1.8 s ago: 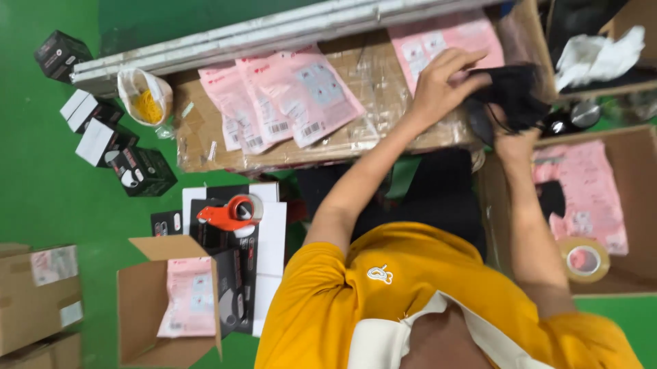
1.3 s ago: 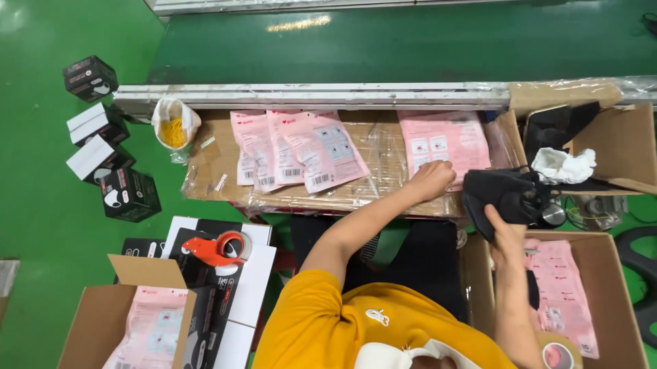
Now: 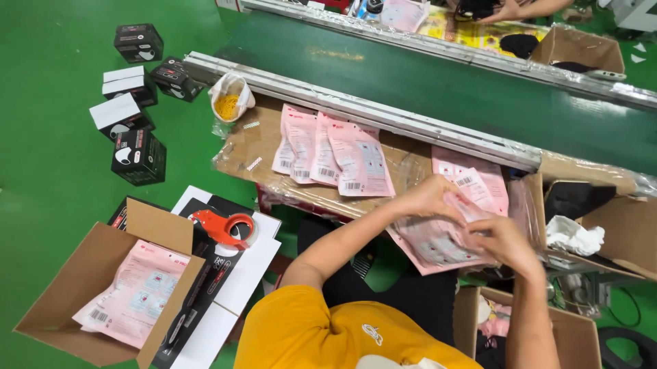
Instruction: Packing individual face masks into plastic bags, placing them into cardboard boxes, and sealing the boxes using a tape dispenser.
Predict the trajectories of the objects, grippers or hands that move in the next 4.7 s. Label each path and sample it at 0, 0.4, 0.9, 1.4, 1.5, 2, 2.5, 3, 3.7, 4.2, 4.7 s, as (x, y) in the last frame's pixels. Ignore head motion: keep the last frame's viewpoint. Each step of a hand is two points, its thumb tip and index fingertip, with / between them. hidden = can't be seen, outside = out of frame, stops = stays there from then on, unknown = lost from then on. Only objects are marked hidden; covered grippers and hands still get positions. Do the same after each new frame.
pink plastic mask bag: (441, 234) (448, 218) (465, 226) (412, 171) (395, 162) (386, 160) (367, 178) (204, 256) (139, 304) stops
pair of filled pink mask bags: (354, 157) (354, 157) (354, 157) (354, 157) (346, 162) (366, 140) (393, 185) (196, 273) hidden hidden hidden
pair of filled pink mask bags: (298, 144) (298, 144) (298, 144) (298, 144) (298, 144) (298, 144) (298, 144) (298, 144) (298, 144) (309, 151) (199, 264)
left hand: (459, 223)/(468, 201) (449, 215)/(452, 202) (464, 218)/(456, 210) (374, 141)/(345, 122) (350, 136)/(303, 122) (376, 188)/(347, 159) (386, 210)/(342, 173) outside (202, 224)/(182, 204) (313, 164)/(268, 158) outside
right hand: (476, 234)/(468, 222) (468, 226)/(465, 215) (473, 222)/(486, 226) (414, 188)/(438, 167) (395, 178)/(410, 163) (390, 182)/(400, 157) (382, 198)/(390, 170) (206, 249)/(202, 227) (223, 202)/(217, 187) (320, 167)/(337, 145) (211, 245)/(211, 220)

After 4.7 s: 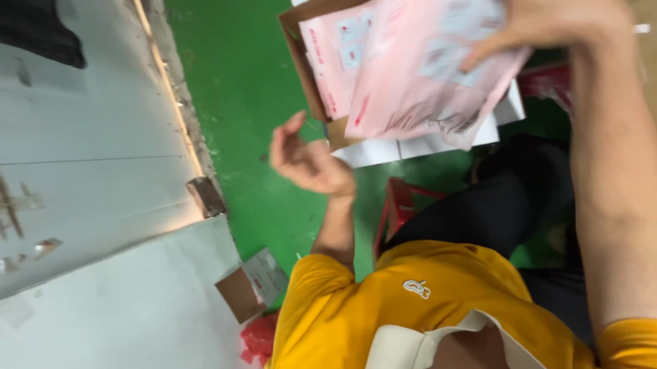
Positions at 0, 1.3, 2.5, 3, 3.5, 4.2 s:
pair of filled pink mask bags: (431, 72) (364, 83) hidden hidden hidden hidden
black and white cardboard mask box: (334, 72) (350, 91) (342, 80) (347, 72) (368, 77) (402, 97)
orange tape dispenser: (469, 43) (469, 43) (469, 43) (469, 43) (454, 72) (482, 79)
left hand: (316, 139)/(278, 130) (349, 104)/(348, 71) (336, 88)/(287, 69) (325, 71)/(298, 63) (337, 69)/(319, 55) (389, 61)/(378, 49)
right hand: (467, 63)/(495, 22) (416, 43)/(409, 35) (319, 62)/(323, 48) (355, 85)/(351, 53) (427, 110)/(454, 78) (495, 109)/(493, 95)

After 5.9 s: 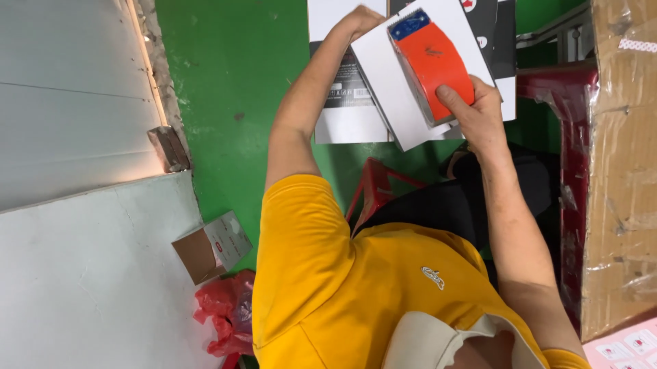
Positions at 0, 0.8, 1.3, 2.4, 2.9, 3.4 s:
black and white cardboard mask box: (411, 77) (400, 58) (389, 39) hidden hidden hidden
orange tape dispenser: (431, 67) (457, 59) (463, 137) (613, 156) outside outside
black and white cardboard mask box: (349, 108) (349, 108) (349, 108) (349, 108) (432, 49) (401, 70)
right hand: (442, 90)/(440, 86) (456, 56)/(456, 35) (457, 152)/(466, 145) (559, 193)/(592, 179) outside (631, 127)/(652, 115)

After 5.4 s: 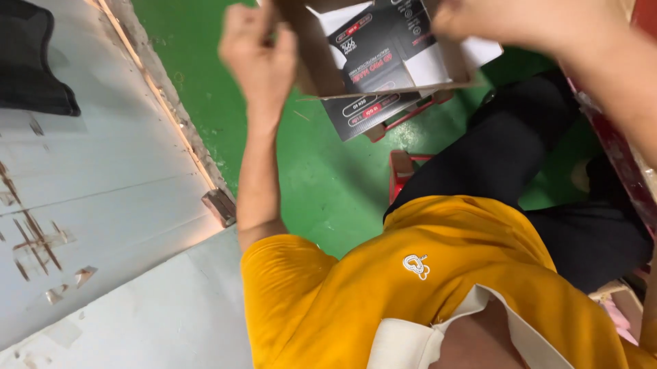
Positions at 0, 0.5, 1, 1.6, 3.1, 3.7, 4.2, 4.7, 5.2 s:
orange tape dispenser: outside outside outside outside (370, 31) outside outside outside outside
black and white cardboard mask box: (375, 46) (372, 12) outside outside (400, 64) (338, 15) (353, 8) (336, 6) outside
left hand: (291, 27)/(282, 4) (347, 78)/(339, 5) outside outside (335, 28)/(337, 23) (266, 22)/(270, 7) outside (274, 33)/(260, 5) (251, 2)/outside
right hand: (425, 30)/(436, 20) outside outside outside (411, 20)/(411, 14) outside outside outside outside

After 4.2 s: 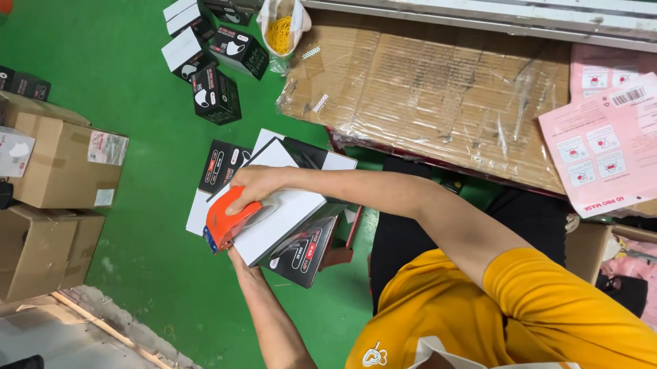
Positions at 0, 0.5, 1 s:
orange tape dispenser: (231, 217) (231, 219) (218, 213)
black and white cardboard mask box: (277, 200) (270, 203) (261, 200)
left hand: (230, 215)/(235, 202) (239, 241)/(225, 230) (219, 232)/(221, 223)
right hand: (233, 215)/(239, 204) (231, 218)/(240, 207) (217, 214)/(234, 200)

